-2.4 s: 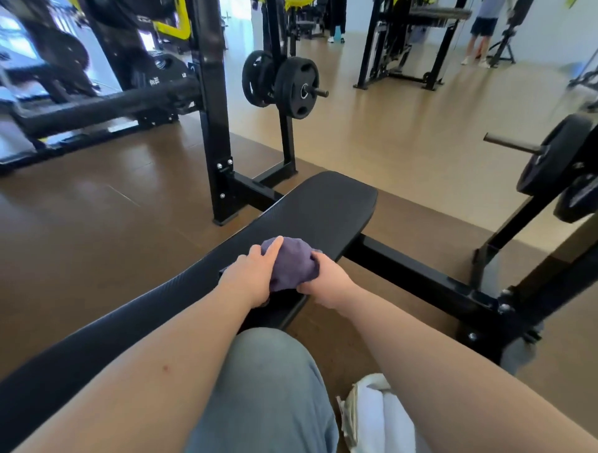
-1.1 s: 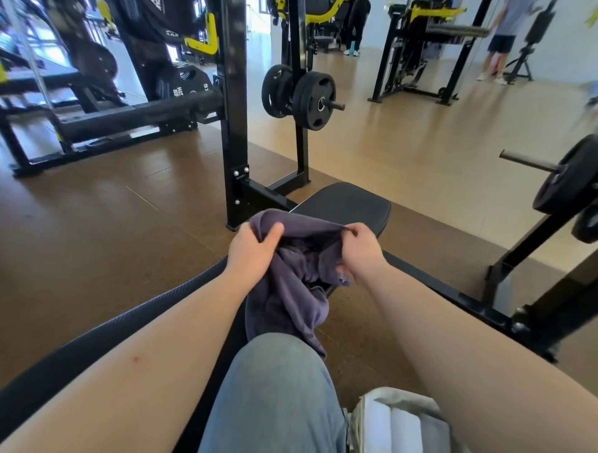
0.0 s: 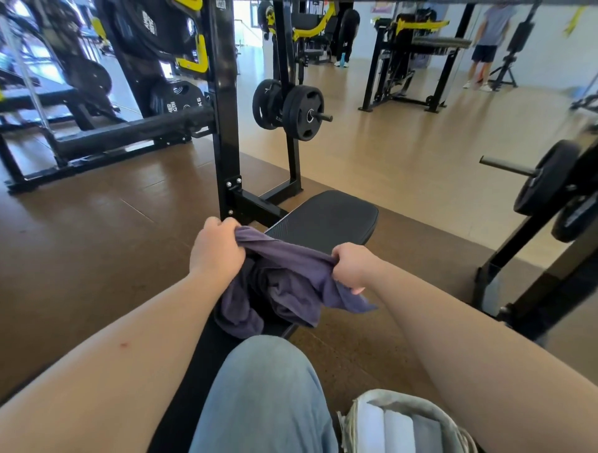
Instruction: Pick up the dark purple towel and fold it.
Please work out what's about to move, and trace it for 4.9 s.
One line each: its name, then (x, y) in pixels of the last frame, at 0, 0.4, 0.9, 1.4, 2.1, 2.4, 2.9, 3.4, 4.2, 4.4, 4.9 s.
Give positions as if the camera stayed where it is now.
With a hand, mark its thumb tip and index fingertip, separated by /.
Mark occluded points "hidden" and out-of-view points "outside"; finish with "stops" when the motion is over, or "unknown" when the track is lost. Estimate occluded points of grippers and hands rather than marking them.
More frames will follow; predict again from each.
dark purple towel: (292, 273) (283, 240) (349, 233) (456, 302) (449, 373) (453, 373) (455, 355) (465, 374) (462, 377) (468, 366) (468, 366)
left hand: (233, 238)/(237, 226) (228, 200)/(229, 190) (367, 194)/(371, 184) (442, 284)/(439, 295) (447, 282)/(450, 287) (431, 279)/(432, 276) (407, 283)/(418, 272) (458, 338)/(477, 318) (485, 322)/(484, 297) (482, 313)/(484, 299) (485, 311)/(486, 310)
right hand: (341, 277)/(336, 274) (326, 220)/(328, 221) (350, 217)/(355, 194) (492, 261)/(494, 257) (514, 367)/(499, 362) (500, 357)/(494, 357) (519, 341)/(505, 326) (492, 335)/(480, 310) (492, 318)/(485, 306) (491, 313)/(479, 314) (495, 310)/(479, 309)

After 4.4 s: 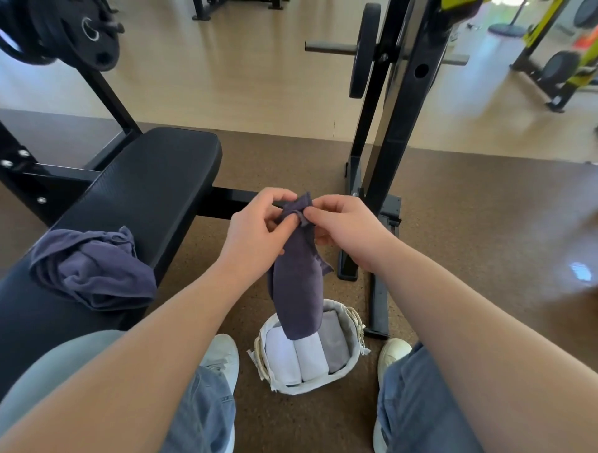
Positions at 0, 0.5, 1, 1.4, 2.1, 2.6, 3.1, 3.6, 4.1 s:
dark purple towel: (298, 273) (296, 274) (305, 267) (301, 274) (301, 272) (302, 281) (285, 260) (291, 280) (288, 259)
left hand: (298, 215)/(295, 200) (298, 212)/(300, 210) (292, 207)/(295, 205) (290, 211)/(294, 212) (287, 212)/(293, 214) (294, 220)/(304, 208) (276, 204)/(280, 202) (256, 194)/(261, 188) (252, 193)/(254, 183)
right hand: (307, 210)/(299, 216) (307, 207)/(294, 211) (305, 208)/(292, 217) (303, 212)/(290, 218) (301, 215)/(289, 227) (306, 220)/(296, 235) (293, 236)/(300, 215) (303, 261)/(303, 259) (319, 278)/(318, 277)

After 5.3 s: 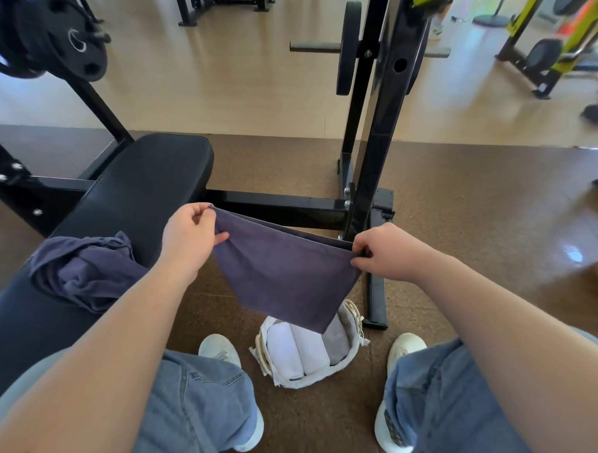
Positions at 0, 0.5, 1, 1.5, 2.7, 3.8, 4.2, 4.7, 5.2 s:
dark purple towel: (287, 269) (291, 264) (299, 265) (299, 264) (307, 264) (294, 275) (293, 273) (287, 275) (296, 269)
left hand: (210, 211)/(208, 198) (214, 212)/(210, 200) (218, 219)/(214, 205) (214, 220)/(211, 209) (241, 225)/(243, 220) (280, 237)/(285, 238) (280, 239)/(282, 241) (278, 238)/(284, 237) (281, 252)/(286, 239)
right hand: (352, 258)/(353, 257) (362, 251)/(361, 251) (366, 249)/(363, 249) (375, 237)/(377, 241) (386, 234)/(379, 240) (291, 235)/(288, 238) (294, 229)/(291, 234) (285, 232)/(281, 241) (299, 224)/(301, 221)

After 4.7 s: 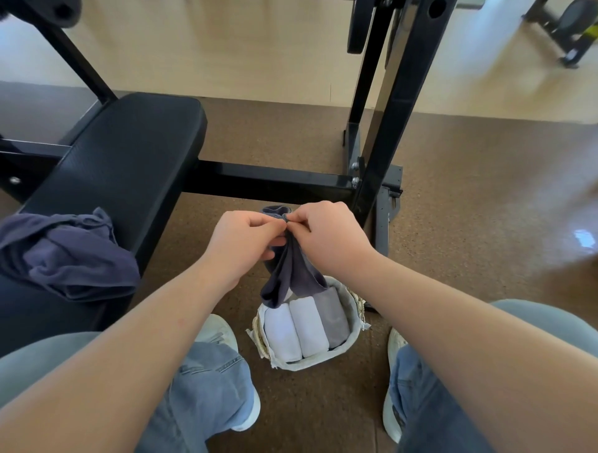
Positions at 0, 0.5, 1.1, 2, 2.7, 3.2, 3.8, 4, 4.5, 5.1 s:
dark purple towel: (289, 264) (299, 258) (309, 233) (304, 262) (289, 275) (299, 259) (297, 248) (300, 239) (293, 229) (292, 238)
left hand: (279, 222)/(287, 221) (282, 238)/(288, 222) (249, 255)/(254, 244) (271, 220)/(269, 222) (252, 232)/(259, 230) (261, 244)/(265, 241) (261, 219)/(255, 210) (259, 221)/(259, 214) (265, 229)/(255, 184) (266, 227)/(265, 218)
right hand: (288, 216)/(283, 225) (304, 206)/(306, 203) (370, 171)/(375, 169) (318, 216)/(316, 215) (322, 248)/(321, 247) (328, 210)/(327, 210) (326, 225)/(333, 197) (337, 204)/(344, 182) (322, 222)/(313, 186) (328, 219)/(314, 212)

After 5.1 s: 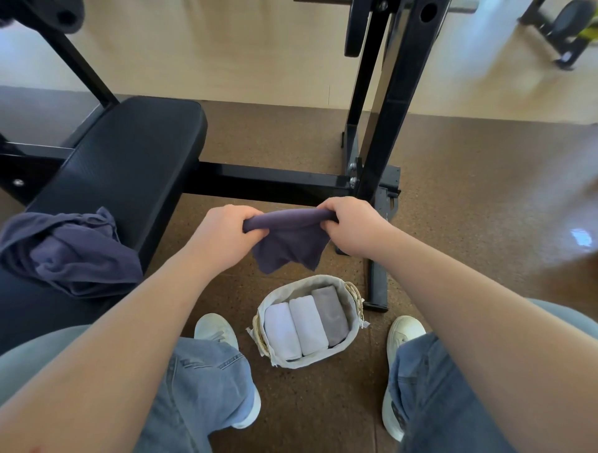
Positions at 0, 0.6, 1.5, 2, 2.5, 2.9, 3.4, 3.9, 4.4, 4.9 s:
dark purple towel: (291, 235) (286, 231) (291, 226) (291, 231) (297, 231) (302, 231) (304, 221) (310, 225) (299, 226) (298, 226)
left hand: (265, 225)/(264, 217) (259, 193)/(256, 191) (262, 200)/(265, 179) (273, 224)/(258, 171) (246, 200)/(266, 177) (253, 198)/(256, 173) (254, 207)/(249, 188) (261, 200)/(264, 189) (269, 216)/(264, 186) (264, 205)/(260, 194)
right hand: (326, 217)/(312, 210) (327, 193)/(322, 190) (329, 179)/(319, 181) (325, 207)/(315, 187) (322, 226)/(311, 180) (328, 225)/(314, 175) (330, 216)/(320, 173) (330, 196)/(319, 180) (325, 220)/(320, 185) (324, 211)/(324, 197)

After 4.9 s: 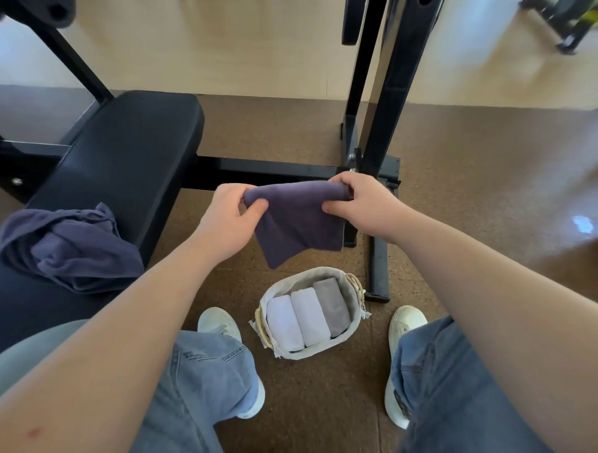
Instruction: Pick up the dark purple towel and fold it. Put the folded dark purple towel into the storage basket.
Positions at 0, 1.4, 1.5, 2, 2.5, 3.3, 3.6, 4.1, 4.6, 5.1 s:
dark purple towel: (297, 218) (294, 217) (293, 214) (293, 213) (310, 237) (291, 255) (281, 262) (295, 266) (305, 307) (293, 312)
left hand: (263, 197)/(259, 187) (272, 227)/(262, 189) (270, 219)/(263, 192) (259, 195)/(253, 180) (279, 235)/(272, 223) (288, 222)/(290, 219) (286, 214)/(285, 212) (287, 224)/(286, 234) (282, 288)/(284, 289) (286, 320)/(286, 298)
right hand: (323, 202)/(323, 188) (320, 216)/(312, 181) (322, 212)/(313, 182) (316, 223)/(314, 205) (324, 246)/(327, 232) (297, 241)/(294, 207) (287, 255)/(279, 225) (297, 258)/(299, 224) (314, 300)/(310, 287) (307, 311)/(299, 297)

